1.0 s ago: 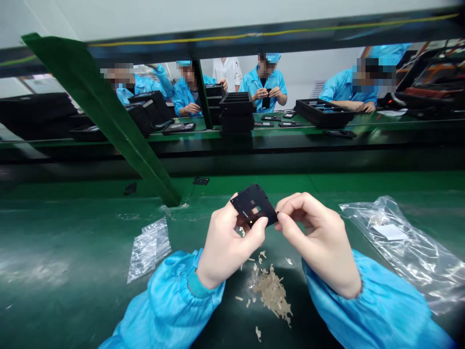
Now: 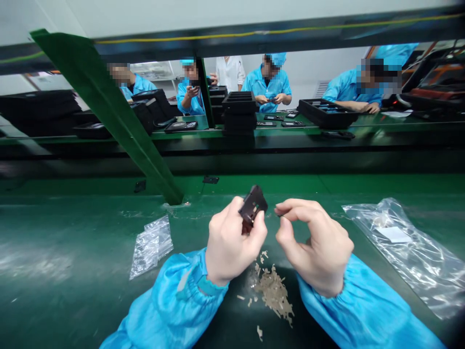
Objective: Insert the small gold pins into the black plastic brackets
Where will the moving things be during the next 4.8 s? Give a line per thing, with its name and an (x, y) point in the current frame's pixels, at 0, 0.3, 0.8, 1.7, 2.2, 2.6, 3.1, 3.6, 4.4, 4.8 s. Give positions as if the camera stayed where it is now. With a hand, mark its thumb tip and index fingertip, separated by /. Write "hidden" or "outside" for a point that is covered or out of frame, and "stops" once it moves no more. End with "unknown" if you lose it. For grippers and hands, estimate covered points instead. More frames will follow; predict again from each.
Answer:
black plastic bracket: (253, 206) (256, 208) (257, 210) (261, 213) (260, 214) (264, 216) (263, 213) (262, 212) stops
small black and gold pin strip: (275, 210) (280, 214) (281, 215) (280, 214) (278, 215) (280, 214) (281, 214) (282, 213) (283, 216) (283, 217)
left hand: (260, 213)/(256, 221) (264, 218)/(263, 231) (268, 221)/(265, 232) (268, 220)/(262, 227) (268, 219)/(261, 225) (268, 221)/(261, 230) (268, 219)/(262, 228) (269, 221)/(264, 227) (268, 221)/(269, 217) (268, 222)/(268, 221)
right hand: (282, 219)/(282, 224) (287, 216)/(287, 222) (286, 216)/(288, 223) (286, 216)/(287, 222) (281, 217)/(286, 223) (283, 218)/(288, 223) (283, 212)/(285, 219) (282, 216)/(287, 222) (287, 216)/(289, 224) (287, 219)/(292, 228)

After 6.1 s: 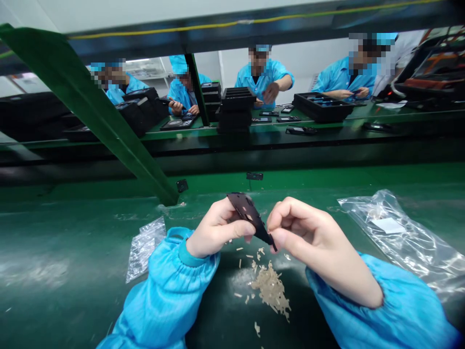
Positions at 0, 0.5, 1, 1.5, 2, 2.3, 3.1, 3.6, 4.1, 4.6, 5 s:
black plastic bracket: (249, 215) (254, 216) (255, 217) (257, 215) (257, 216) (256, 217) (250, 209) (238, 203) (286, 174) (292, 185) (292, 185)
left hand: (258, 227)/(252, 225) (259, 225)/(256, 222) (262, 222)/(260, 225) (264, 219)/(263, 223) (262, 217)/(265, 225) (264, 218)/(265, 227) (260, 213)/(256, 219) (260, 205)/(253, 206) (240, 188)/(240, 184) (243, 210)/(244, 209) (241, 218)/(244, 218)
right hand: (271, 231)/(279, 237) (269, 235)/(278, 248) (272, 236)/(278, 249) (271, 230)/(280, 239) (274, 234)/(277, 237) (273, 236)/(274, 234) (284, 221)/(276, 228) (268, 207)/(278, 223) (286, 184)/(285, 187) (263, 207)/(262, 208) (249, 231)/(248, 230)

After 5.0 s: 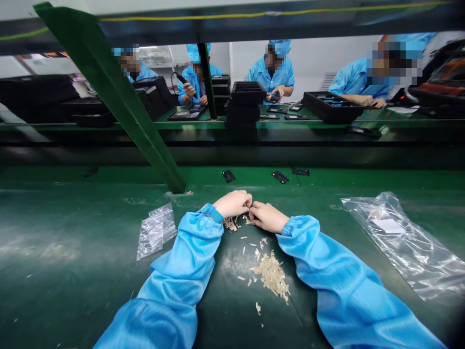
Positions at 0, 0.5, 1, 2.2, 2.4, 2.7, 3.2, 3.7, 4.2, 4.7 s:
small black and gold pin strip: hidden hidden (261, 195) (259, 195) (261, 195) (262, 195) (269, 194) (271, 202) (272, 208) (272, 209)
left hand: (246, 209)/(249, 210) (260, 206)/(252, 215) (265, 197)/(256, 200) (257, 197)/(256, 200) (259, 198)/(258, 200) (259, 197)/(259, 199) (261, 200)/(263, 203) (265, 206)/(265, 211) (268, 208)/(266, 215) (272, 209)/(264, 217)
right hand: (252, 223)/(252, 222) (258, 208)/(258, 210) (263, 194)/(263, 195) (261, 198)/(261, 200) (263, 198)/(261, 200) (267, 196)/(262, 199) (278, 195)/(275, 200) (277, 203)/(277, 209) (276, 208)/(276, 212) (278, 208)/(271, 214)

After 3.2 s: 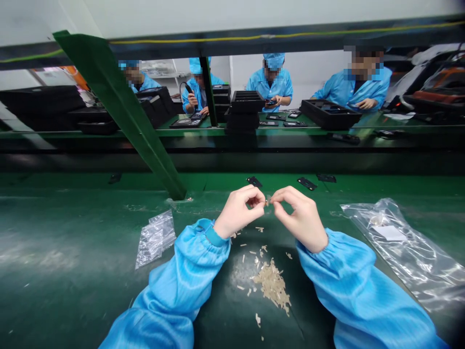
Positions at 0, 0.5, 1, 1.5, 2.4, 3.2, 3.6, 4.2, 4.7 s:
black plastic bracket: (254, 182) (254, 182) (254, 182) (254, 182) (254, 182) (280, 182) (267, 179) (260, 186) (263, 196)
small black and gold pin strip: (267, 202) (269, 210) (270, 215) (270, 217) (271, 217) (279, 174) (281, 161) (290, 192) (282, 205)
left hand: (260, 207)/(261, 210) (263, 213)/(263, 219) (266, 216)/(264, 223) (270, 217)/(263, 225) (267, 218)/(263, 219) (260, 199)/(262, 202) (267, 200)/(266, 198) (264, 202)/(263, 205) (268, 215)/(268, 218)
right hand: (277, 202)/(273, 208) (275, 211)/(275, 216) (273, 216)/(274, 219) (275, 216)/(269, 222) (280, 222)/(274, 225) (279, 180)/(281, 176) (279, 183)/(284, 165) (291, 199)/(292, 199) (286, 203)/(292, 210)

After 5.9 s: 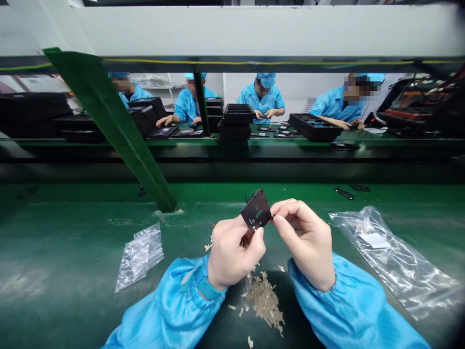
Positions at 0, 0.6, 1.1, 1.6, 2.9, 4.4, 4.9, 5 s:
black plastic bracket: (256, 211) (260, 213) (258, 209) (258, 207) (257, 216) (266, 214) stops
small black and gold pin strip: (272, 217) (276, 221) (276, 218) (277, 217) (272, 233) (278, 233) hidden hidden
left hand: (258, 228)/(256, 245) (256, 227)/(261, 234) (257, 228)/(262, 234) (257, 229)/(264, 233) (257, 225)/(256, 232) (267, 229)/(271, 240) (268, 232)/(270, 245) (269, 233)/(266, 249)
right hand: (277, 217)/(278, 225) (277, 213)/(278, 223) (275, 213)/(278, 222) (278, 218)/(281, 225) (277, 232)/(282, 241) (280, 226)/(282, 236) (282, 233)/(279, 232) (282, 237)/(278, 230)

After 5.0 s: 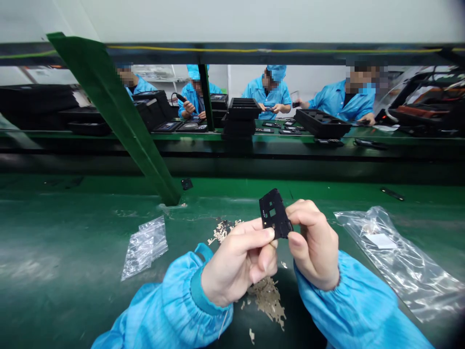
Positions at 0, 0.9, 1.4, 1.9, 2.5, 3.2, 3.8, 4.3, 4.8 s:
black plastic bracket: (275, 213) (269, 204) (280, 194) (284, 191) (292, 192) stops
small black and gold pin strip: hidden hidden hidden hidden (252, 224) (262, 202) (260, 207) (258, 204) (263, 214)
left hand: (275, 230)/(273, 246) (272, 224)/(276, 223) (252, 194)/(247, 186) (252, 221)/(254, 223) (248, 221)/(250, 225) (260, 209)/(259, 210) (255, 210)/(256, 216) (252, 208)/(254, 213) (257, 217)/(260, 222)
right hand: (289, 234)/(285, 227) (286, 218)/(291, 237) (289, 193)/(290, 197) (283, 205)/(282, 203) (258, 237)/(258, 235) (263, 202)/(268, 206) (263, 209)/(260, 212) (273, 211)/(273, 217) (268, 215)/(267, 217)

